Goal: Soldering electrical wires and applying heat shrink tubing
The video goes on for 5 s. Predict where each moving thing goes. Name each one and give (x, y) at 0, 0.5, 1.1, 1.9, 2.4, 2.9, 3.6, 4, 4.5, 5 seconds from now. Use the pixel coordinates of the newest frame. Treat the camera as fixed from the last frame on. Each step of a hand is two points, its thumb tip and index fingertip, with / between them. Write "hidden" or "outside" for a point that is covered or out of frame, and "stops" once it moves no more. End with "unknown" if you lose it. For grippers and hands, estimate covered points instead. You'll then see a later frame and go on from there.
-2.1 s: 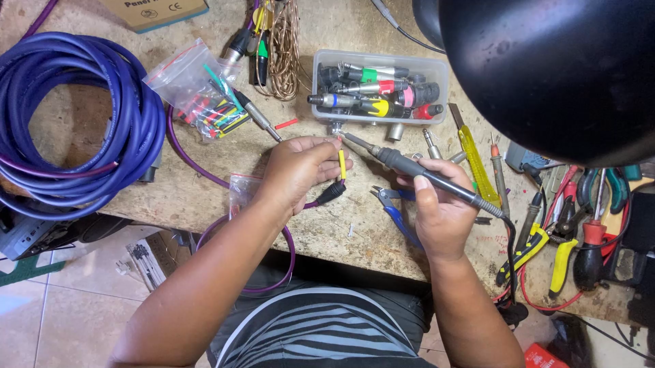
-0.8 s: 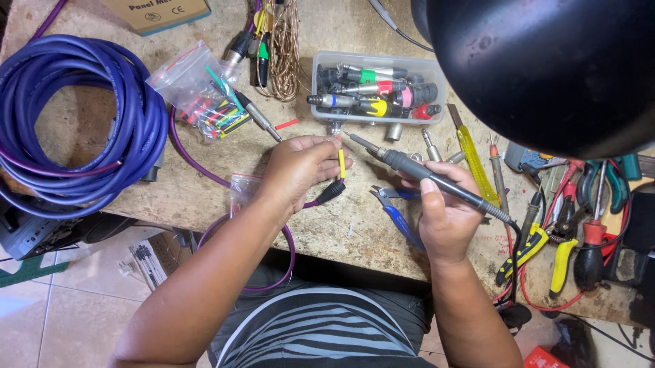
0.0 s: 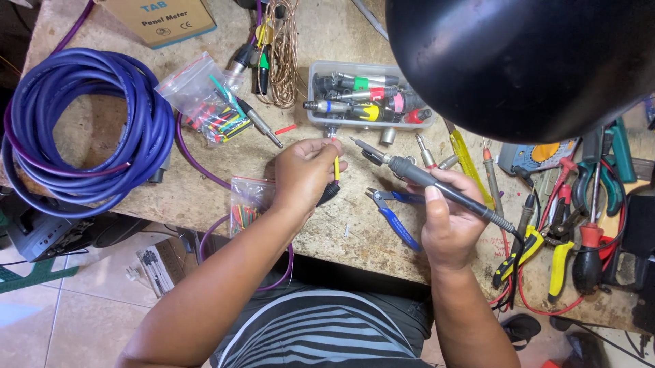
soldering iron: (430, 181) (432, 184) (436, 184) (428, 186) (429, 190) (425, 189) (423, 192) (423, 197) (435, 199) (453, 206)
left hand: (339, 145)/(335, 142) (341, 141)/(332, 142) (335, 153)/(326, 145) (326, 141)/(330, 140) (325, 145)/(328, 135) (329, 143)/(332, 143) (330, 145)/(333, 143) (339, 152)/(335, 144) (302, 154)/(300, 142) (141, 224)/(135, 223)
right hand: (436, 188)/(440, 176) (437, 190)/(440, 177) (435, 194)/(439, 181) (429, 197)/(437, 183) (428, 201)/(433, 185) (426, 202)/(430, 186) (427, 203)/(434, 189) (425, 212)/(437, 196) (439, 214)/(450, 197) (452, 217)/(468, 201)

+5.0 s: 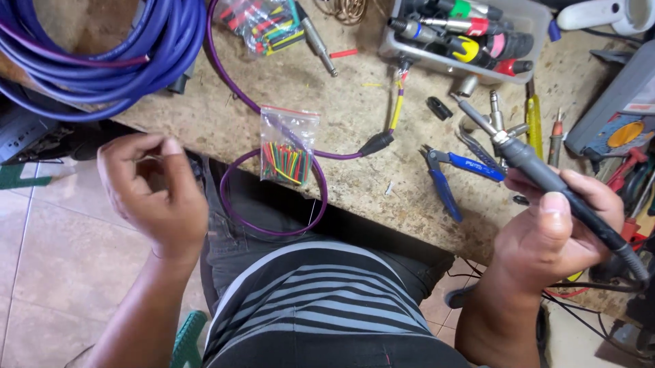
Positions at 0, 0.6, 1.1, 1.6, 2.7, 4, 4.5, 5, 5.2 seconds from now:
soldering iron: (553, 184) (528, 180) (531, 129) (518, 123) (533, 133) (495, 127) (492, 129) stops
thin solder wire: (152, 157) (224, 212) (249, 180) (393, 83) (399, 94) (386, 87) stops
left hand: (164, 144)/(158, 142) (171, 177)/(186, 169) (208, 183)/(236, 183) (384, 83)/(379, 83) (390, 102)/(382, 107) (373, 87)/(364, 93) stops
right hand: (554, 197)/(569, 181) (528, 190)/(541, 172) (535, 133)/(538, 120) (518, 126)/(518, 114) (541, 139)/(542, 127) (493, 130)/(497, 117) (494, 133)/(499, 120) stops

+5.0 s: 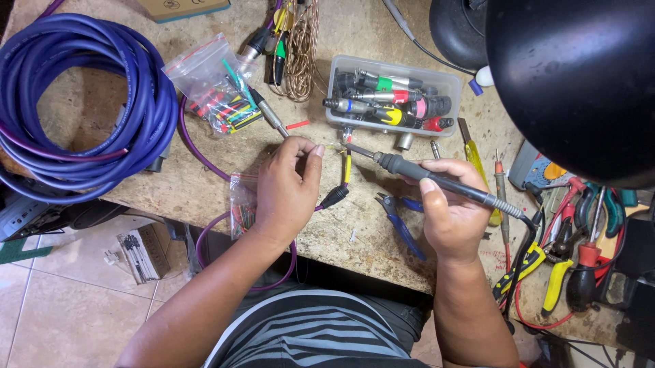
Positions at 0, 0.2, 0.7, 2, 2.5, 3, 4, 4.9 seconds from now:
soldering iron: (426, 176) (426, 178) (435, 178) (458, 189) (449, 210) (454, 234) (456, 243) (455, 223)
purple cable with yellow sleeve and black boot: (334, 195) (334, 195) (334, 195) (334, 193) (330, 192) (332, 192) (327, 191) (285, 264)
thin solder wire: (332, 149) (332, 150) (325, 150) (327, 231) (313, 231) (319, 234) (317, 232) (322, 230)
left hand: (320, 149)/(313, 154) (322, 149)/(314, 154) (310, 149)/(315, 156) (350, 142)/(320, 147) (348, 143)/(323, 125) (349, 152)/(323, 150) (347, 155)/(316, 151) (347, 146)/(322, 156)
right hand: (427, 179)/(431, 169) (425, 181)/(429, 171) (435, 183)/(439, 172) (455, 194)/(459, 181) (438, 209)/(438, 195) (443, 234)/(443, 221) (441, 239)/(446, 227) (438, 220)/(444, 208)

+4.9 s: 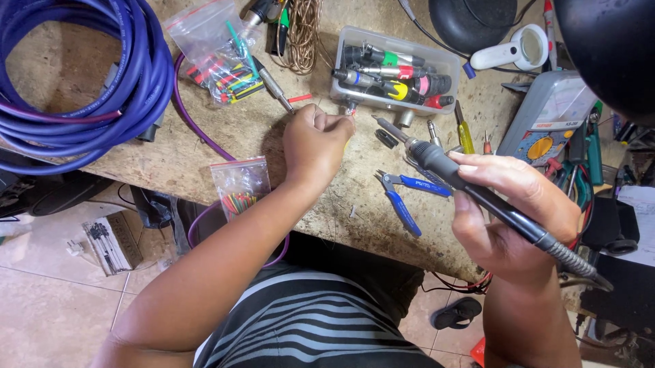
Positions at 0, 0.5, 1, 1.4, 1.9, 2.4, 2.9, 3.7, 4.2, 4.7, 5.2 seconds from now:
soldering iron: (473, 188) (465, 178) (452, 182) (424, 188) (398, 187) (394, 183) (391, 180) (393, 183) (463, 209) (510, 230) (653, 267)
purple cable with yellow sleeve and black boot: (285, 243) (331, 169) (329, 171) (324, 171) (321, 170) (324, 169) (323, 168) (322, 168) (325, 170) (330, 172) (346, 175)
left hand: (349, 124)/(324, 133) (344, 122)/(314, 121) (347, 120)/(320, 119) (349, 120)/(328, 112) (348, 120)/(318, 117) (346, 126)/(336, 113) (348, 123)/(329, 117) (349, 124)/(327, 117) (353, 120)/(329, 114) (352, 122)/(321, 117) (353, 122)/(320, 118)
right hand: (456, 186)/(463, 175) (440, 175)/(439, 159) (424, 173)/(424, 162) (406, 181)/(408, 171) (390, 185)/(383, 173) (387, 179)/(380, 168) (383, 177)/(377, 166) (385, 177)/(381, 165) (447, 195)/(452, 193) (498, 215)/(499, 209) (648, 292)/outside

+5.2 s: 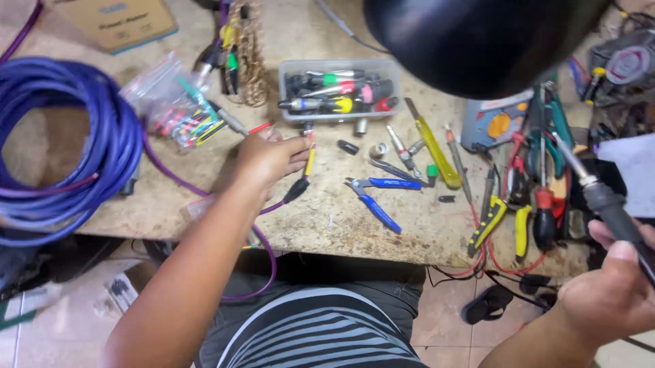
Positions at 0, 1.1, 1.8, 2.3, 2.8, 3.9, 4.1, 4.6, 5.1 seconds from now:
thin solder wire: hidden hidden hidden (271, 142) hidden (230, 183) (229, 199) (227, 233) (226, 260)
clear plastic box of connectors: (340, 91) (340, 91) (340, 91) (340, 91) (334, 94) (330, 106) stops
left hand: (311, 140)/(280, 142) (303, 142)/(296, 139) (311, 135)/(289, 145) (305, 142)/(281, 155) (285, 127)/(282, 141) (252, 158)/(233, 183) (183, 190)/(167, 241) (187, 216)/(162, 253) (207, 148)/(190, 170)
right hand: (619, 246)/(628, 230) (600, 233)/(611, 227) (471, 196)/(477, 184) (440, 179)/(444, 166) (320, 145)/(326, 152) (315, 175)/(321, 176) (325, 226)/(329, 217) (319, 251)/(322, 240) (394, 216)/(396, 208)

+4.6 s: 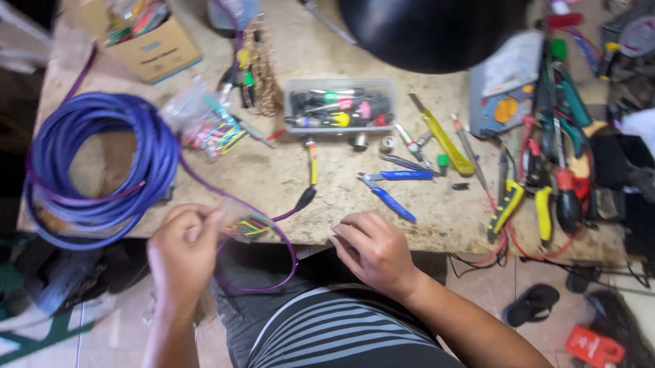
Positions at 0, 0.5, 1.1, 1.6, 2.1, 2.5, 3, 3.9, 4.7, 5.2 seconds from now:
thin solder wire: (250, 228) (251, 255) (263, 263) hidden hidden hidden hidden hidden hidden hidden
gray analog multimeter with orange dial: (506, 85) (506, 85) (506, 85) (506, 85) (506, 85) (506, 85) (495, 69) (478, 75) (497, 75) (497, 75)
green-handled small screwdriver: (558, 49) (558, 49) (558, 49) (558, 49) (558, 49) (558, 49) (558, 49) (558, 49) (425, 165) (386, 148)
left hand: (215, 215)/(195, 246) (229, 156)/(216, 175) (247, 162)/(226, 178) (272, 139)/(275, 124) (328, 191)/(323, 182) (325, 186)/(319, 178) (409, 152)/(404, 134) (489, 23)/(482, 36) (311, 108)/(311, 102) (289, 155)/(283, 146)
right hand: (332, 238)/(334, 228) (405, 205)/(406, 197) (528, 167)/(533, 158) (608, 182)/(632, 173) (569, 188)/(583, 174) (433, 183)/(432, 170) (467, 84)/(545, 14) (600, 122)/(608, 116) (415, 172)/(419, 141) (381, 154)/(390, 146)

